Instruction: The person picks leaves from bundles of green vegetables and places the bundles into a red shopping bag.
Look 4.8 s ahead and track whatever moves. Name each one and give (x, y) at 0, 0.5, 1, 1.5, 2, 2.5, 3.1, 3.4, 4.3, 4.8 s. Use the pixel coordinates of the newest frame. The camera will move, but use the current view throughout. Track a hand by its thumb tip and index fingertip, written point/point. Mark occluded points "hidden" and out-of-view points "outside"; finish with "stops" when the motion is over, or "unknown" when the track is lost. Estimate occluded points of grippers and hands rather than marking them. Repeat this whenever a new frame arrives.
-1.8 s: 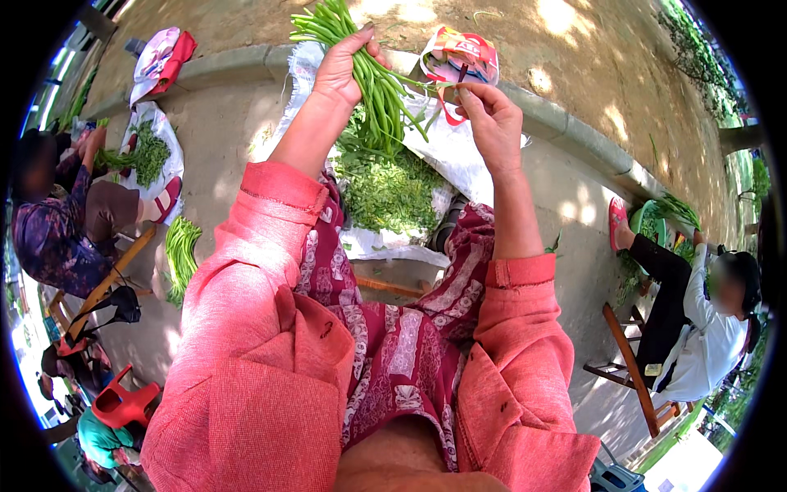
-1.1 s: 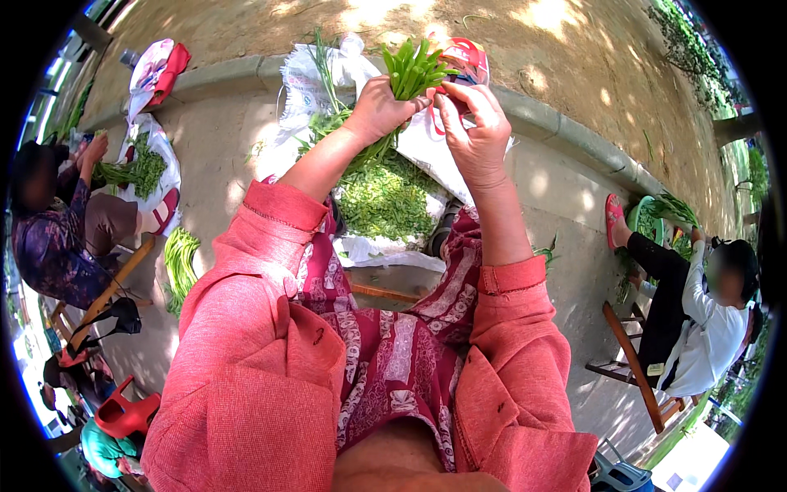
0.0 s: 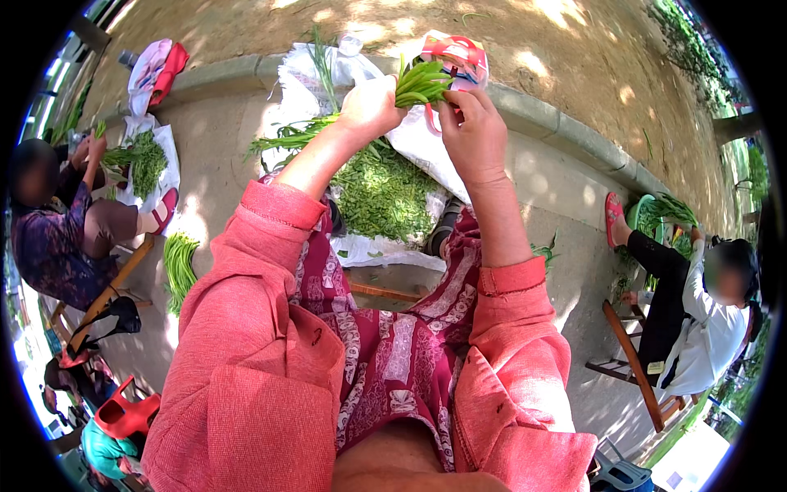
bundle of green leafy stalks: (357, 117) (335, 117) (198, 201) (225, 325) (276, 330) (257, 331) (274, 281) (278, 267) (278, 260) (276, 260)
left hand: (411, 102)/(398, 93) (396, 106)/(395, 94) (235, 159)/(225, 152) (241, 298)/(235, 294) (299, 309)/(294, 309) (277, 313)/(274, 318) (296, 267)/(294, 268) (299, 253)/(292, 249) (301, 253)/(278, 241) (299, 253)/(277, 242)
right hand: (444, 105)/(449, 99) (450, 104)/(454, 104) (462, 92)/(464, 95) (458, 84)/(458, 89) (448, 86)/(450, 96) (441, 97)/(442, 91) (436, 106)/(436, 103) (439, 113)/(438, 110) (429, 118)/(429, 116) (429, 118)/(431, 116)

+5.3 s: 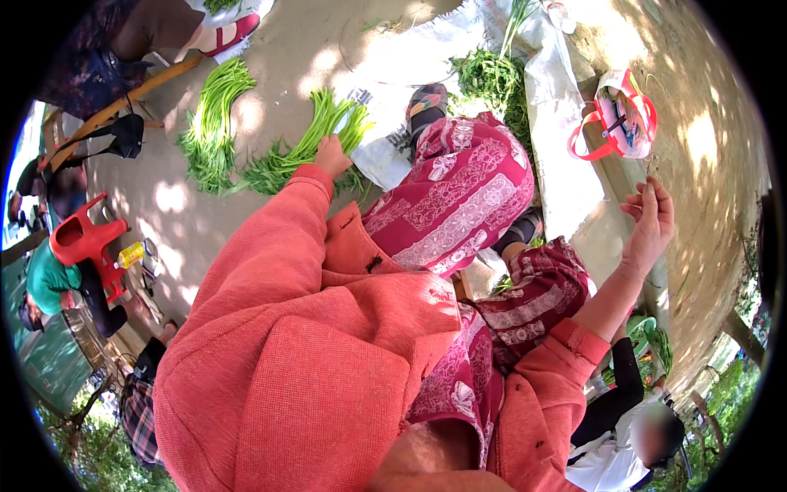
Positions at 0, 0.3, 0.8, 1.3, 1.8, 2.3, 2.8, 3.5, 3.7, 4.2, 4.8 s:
bundle of thick green stalks: hidden hidden (530, 289) (530, 289) (535, 280) (534, 286) (545, 294) (632, 345) (639, 324) (647, 269) (656, 260)
left hand: (349, 160)/(337, 140) (356, 129)/(345, 111) (614, 151)/(628, 137) (593, 192)/(606, 182) (590, 196)/(602, 185) (585, 194)/(598, 184) (583, 198)/(595, 187) (608, 232)/(619, 220) (630, 260)/(651, 243) (632, 281)/(639, 266) (654, 198)/(651, 194)
right hand: (652, 192)/(650, 183) (653, 302)/(652, 293) (562, 332)/(561, 331) (527, 279)/(542, 281) (519, 267)/(535, 263) (518, 271)/(528, 270) (542, 282)/(546, 281) (634, 334)/(635, 337) (651, 323)/(649, 320) (622, 248)/(632, 234) (545, 274)/(545, 276)

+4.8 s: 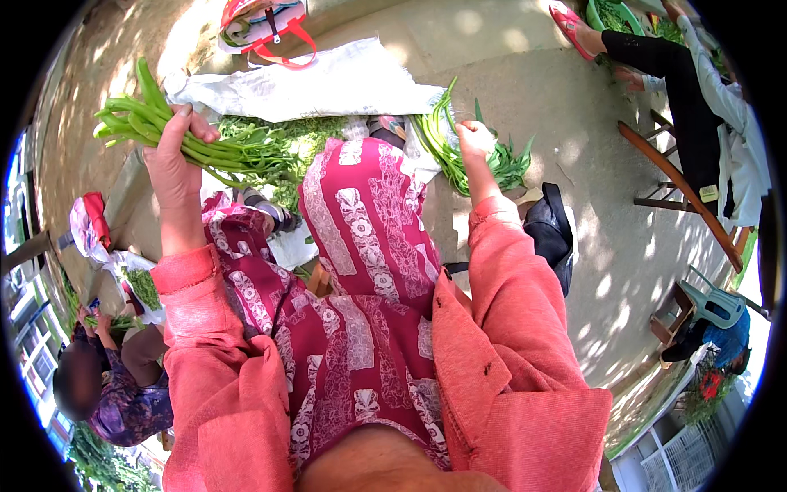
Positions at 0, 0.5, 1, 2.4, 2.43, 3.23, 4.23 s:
bundle of thick green stalks: (197, 141) (224, 129) (225, 137) (250, 109) (245, 110) (228, 141) (203, 171)
single green stalk: hidden hidden hidden hidden hidden (454, 123) (555, 155)
left hand: (187, 109)/(189, 111) (205, 108)/(206, 111) (215, 109)/(215, 108) (272, 83)/(280, 69) (262, 89)/(270, 73) (173, 129)/(181, 130) (176, 132)/(186, 131)
right hand: (456, 124)/(463, 123) (431, 141)/(438, 136) (467, 139)/(471, 132) (332, 110)/(325, 92) (346, 105)/(340, 86) (457, 128)/(458, 123) (548, 148)/(556, 152)

